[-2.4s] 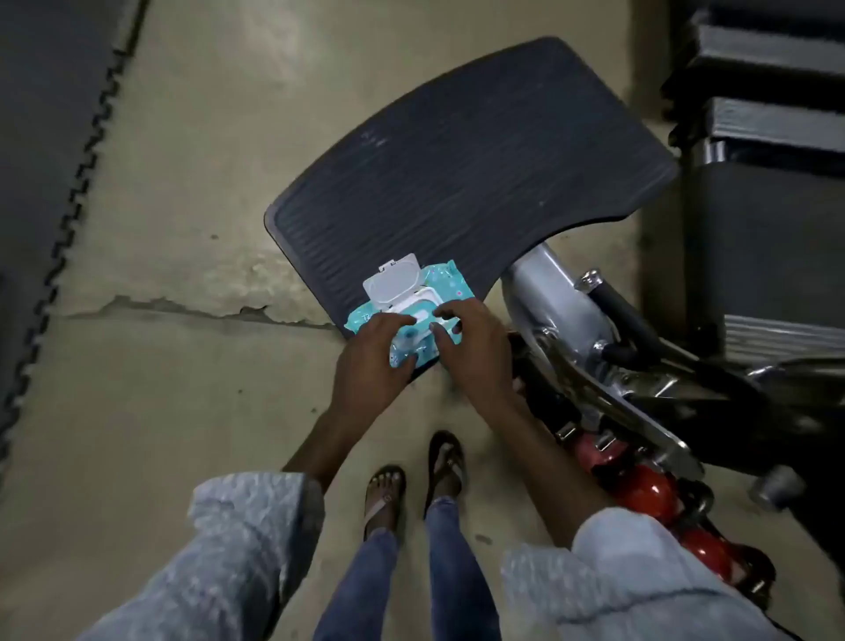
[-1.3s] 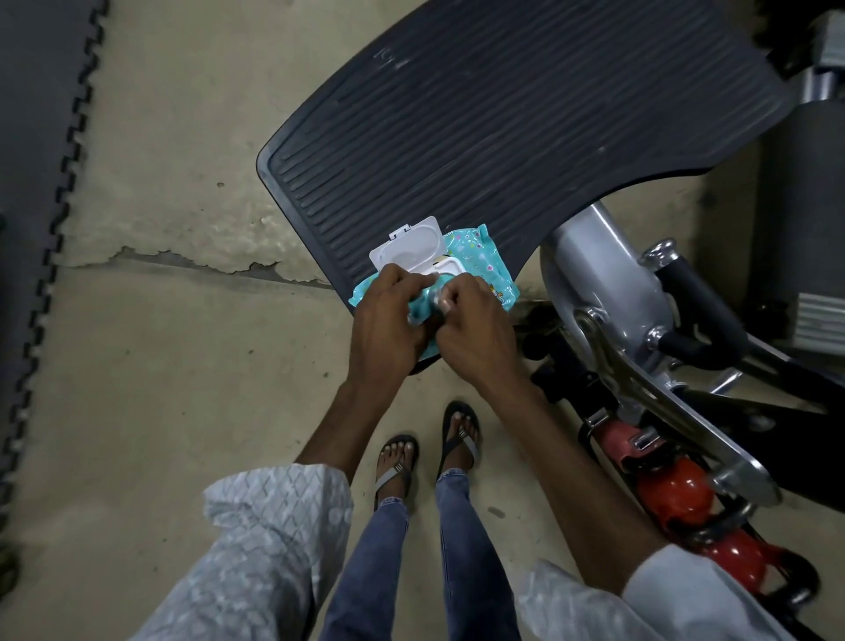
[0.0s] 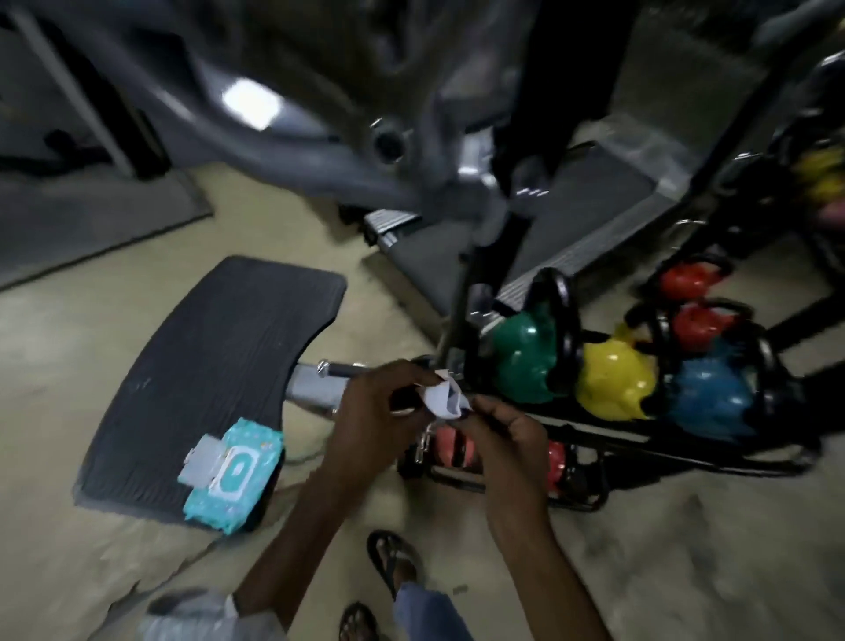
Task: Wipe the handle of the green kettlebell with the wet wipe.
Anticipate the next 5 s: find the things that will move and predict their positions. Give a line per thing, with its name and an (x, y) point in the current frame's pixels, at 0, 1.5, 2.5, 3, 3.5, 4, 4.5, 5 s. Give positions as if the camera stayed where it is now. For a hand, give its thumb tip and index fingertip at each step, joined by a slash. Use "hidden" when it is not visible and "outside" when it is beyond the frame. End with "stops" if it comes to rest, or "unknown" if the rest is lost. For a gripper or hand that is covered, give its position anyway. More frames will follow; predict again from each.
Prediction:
white wet wipe: (445, 398) (552, 271) (567, 282) (547, 275) (530, 272) (535, 273) (540, 275) (546, 278)
left hand: (431, 406)/(438, 384) (580, 366)/(575, 286) (581, 366)/(571, 288) (576, 365)/(568, 287) (578, 365)/(571, 287) (571, 363)/(569, 284) (573, 365)/(545, 297) (569, 367)/(528, 291)
right hand: (457, 411)/(456, 399) (546, 269)/(551, 275) (571, 287)/(573, 285) (539, 273)/(549, 280) (532, 267)/(539, 272) (528, 273)/(550, 264) (545, 274)/(555, 270) (553, 277)/(562, 281)

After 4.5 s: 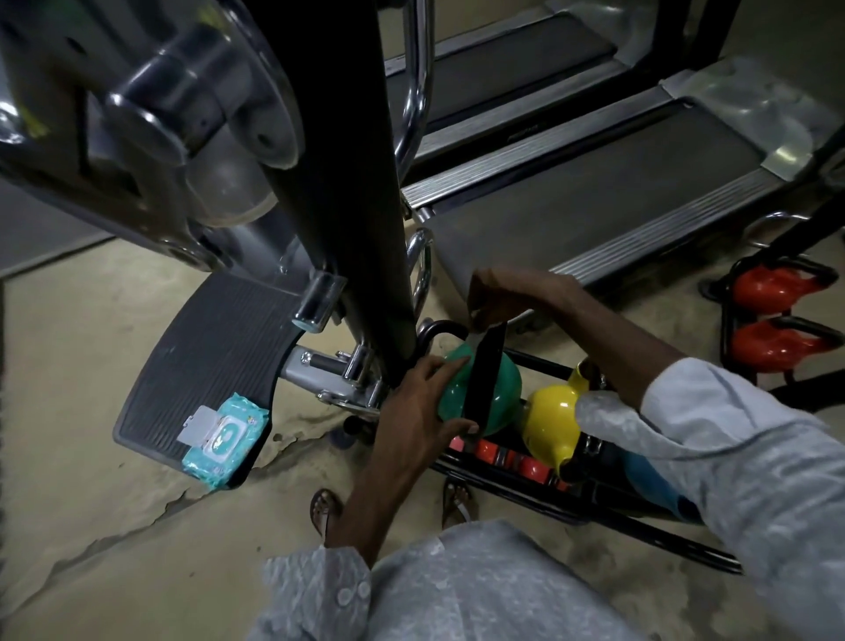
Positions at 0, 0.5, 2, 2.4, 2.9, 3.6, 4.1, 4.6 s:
white wet wipe: (476, 318) (475, 324) (480, 366) (464, 419) (460, 441) (484, 425) (501, 324) (513, 329)
left hand: (476, 426)/(462, 349) (474, 426)/(447, 340) (471, 432)/(461, 328) (440, 405)/(484, 336) (450, 420)/(488, 342) (460, 434)/(488, 342) stops
right hand: (477, 320)/(492, 315) (482, 325)/(494, 329) (485, 362)/(483, 363) (464, 422)/(463, 411) (463, 438)/(478, 446) (490, 423)/(488, 409) (512, 319)/(508, 323) (504, 321)/(505, 347)

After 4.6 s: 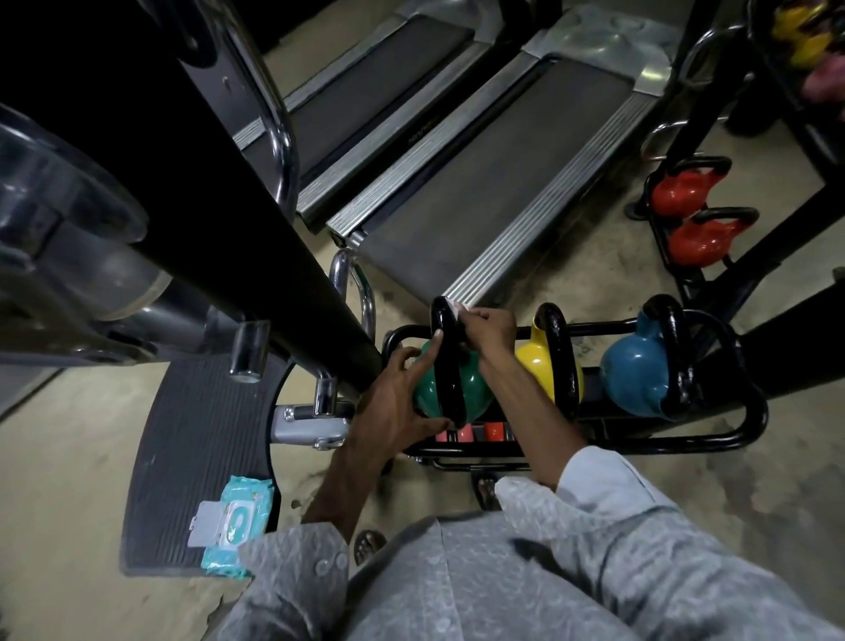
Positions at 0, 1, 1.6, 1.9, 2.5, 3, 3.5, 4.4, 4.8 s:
white wet wipe: (461, 311) (428, 334) (469, 397) (465, 368) (458, 314) (448, 296) (425, 302) (435, 378) (439, 409)
left hand: (449, 424)/(434, 328) (453, 422)/(436, 326) (449, 426)/(434, 329) (449, 425)/(436, 329) (449, 422)/(434, 327) (451, 421)/(433, 328) (448, 423)/(434, 330) (452, 413)/(409, 339) (433, 421)/(428, 332)
right hand: (451, 307)/(460, 329) (452, 332)/(445, 337) (468, 393)/(459, 403) (472, 406)/(456, 402) (460, 312)/(459, 316) (446, 295)/(455, 303) (424, 293)/(442, 297) (437, 382)/(441, 382) (455, 416)/(443, 421)

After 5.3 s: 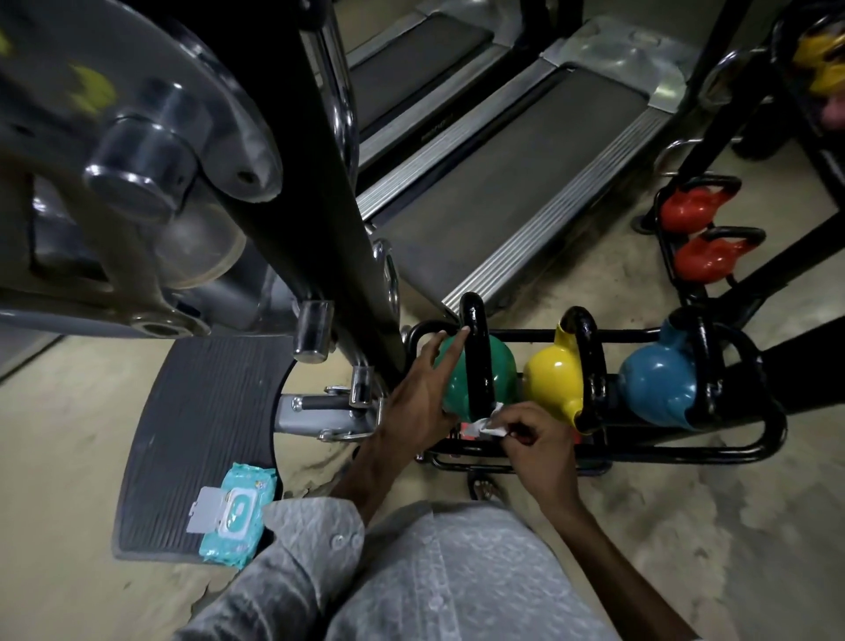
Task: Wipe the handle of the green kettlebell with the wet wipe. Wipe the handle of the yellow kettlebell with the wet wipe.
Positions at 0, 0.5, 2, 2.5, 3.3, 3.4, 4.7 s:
white wet wipe: (487, 424) (500, 408) (489, 312) (487, 314) (454, 312) (463, 313) (589, 324)
left hand: (460, 417)/(461, 324) (483, 427)/(461, 326) (486, 418)/(462, 322) (486, 421)/(461, 323) (490, 421)/(444, 323) (493, 417)/(435, 325) (586, 428)/(580, 348)
right hand: (498, 435)/(492, 426) (503, 408)/(498, 392) (491, 327)/(493, 322) (480, 310)/(484, 305) (455, 298)/(455, 293) (454, 299)/(453, 291) (600, 329)/(588, 318)

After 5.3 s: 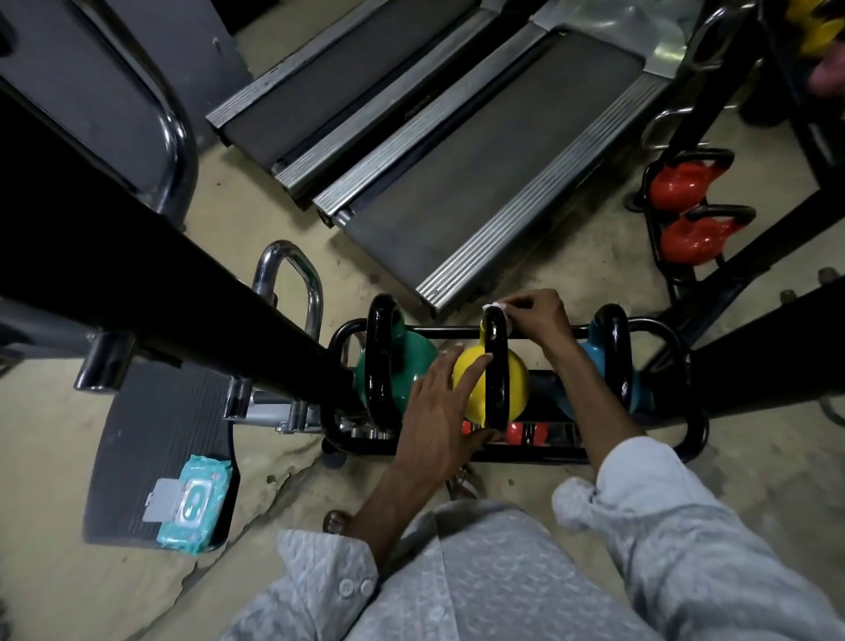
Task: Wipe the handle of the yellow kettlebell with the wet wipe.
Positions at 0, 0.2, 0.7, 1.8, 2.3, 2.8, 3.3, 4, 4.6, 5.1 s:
white wet wipe: (496, 307) (491, 304) hidden (488, 346) (505, 310) (514, 378) (498, 396) (494, 424) (503, 437) (512, 412)
left hand: (496, 431)/(484, 350) (495, 431)/(484, 347) (498, 434)/(482, 348) (499, 435)/(454, 338) (499, 438)/(488, 335) (493, 439)/(488, 335) (467, 418)/(489, 335) (450, 413)/(489, 337) (475, 436)/(489, 336) (496, 440)/(489, 337)
right hand: (498, 305)/(497, 305) (495, 301)/(493, 303) (479, 317)/(485, 306) (490, 339)/(488, 340) (500, 306)/(505, 310) (513, 381)/(516, 378) (492, 407)/(499, 404) (488, 437)/(494, 434) (502, 442)/(517, 433) (516, 415)/(502, 400)

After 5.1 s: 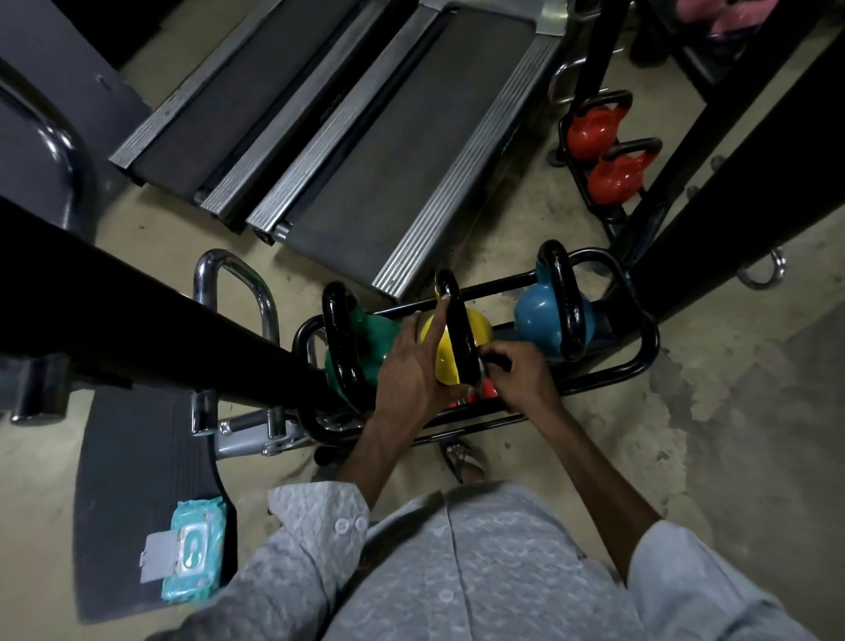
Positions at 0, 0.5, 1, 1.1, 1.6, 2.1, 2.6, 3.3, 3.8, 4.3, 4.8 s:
white wet wipe: (482, 363) (450, 369) (445, 361) (470, 317) (456, 313) (459, 287) (445, 270) (436, 277) (429, 282) (456, 281) (527, 273)
left hand: (472, 392)/(442, 296) (471, 391)/(443, 292) (472, 388)/(444, 291) (473, 388)/(442, 291) (473, 387)/(442, 293) (472, 386)/(439, 294) (471, 387)/(439, 292) (468, 385)/(411, 309) (472, 390)/(418, 307) (473, 386)/(436, 297) (507, 365)/(472, 276)
right hand: (486, 366)/(470, 355) (473, 359)/(457, 356) (473, 350)/(459, 352) (468, 327)/(463, 321) (464, 321)/(457, 318) (452, 282)/(455, 287) (445, 269)/(454, 272) (452, 330)/(446, 322) (428, 276)/(440, 272) (460, 280)/(460, 278) (542, 269)/(536, 260)

